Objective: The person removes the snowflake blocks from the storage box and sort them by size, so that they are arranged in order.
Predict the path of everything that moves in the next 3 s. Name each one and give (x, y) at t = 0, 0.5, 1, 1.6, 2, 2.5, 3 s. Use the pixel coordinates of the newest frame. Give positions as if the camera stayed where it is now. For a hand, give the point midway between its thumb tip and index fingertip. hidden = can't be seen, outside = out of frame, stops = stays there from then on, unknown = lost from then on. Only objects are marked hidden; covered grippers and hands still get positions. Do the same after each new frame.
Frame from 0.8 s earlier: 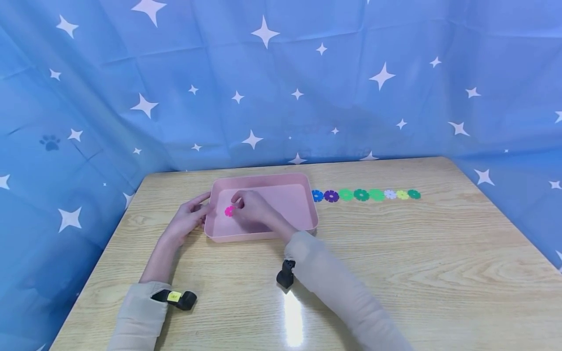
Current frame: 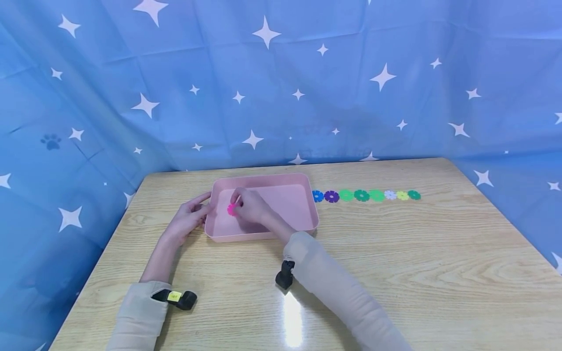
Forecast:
pink snowflake block: (233, 209) (254, 195) (287, 182) (336, 178) (370, 181) (410, 187) (427, 192)
right hand: (241, 206) (262, 193) (295, 179) (345, 174) (378, 178) (417, 183) (435, 187)

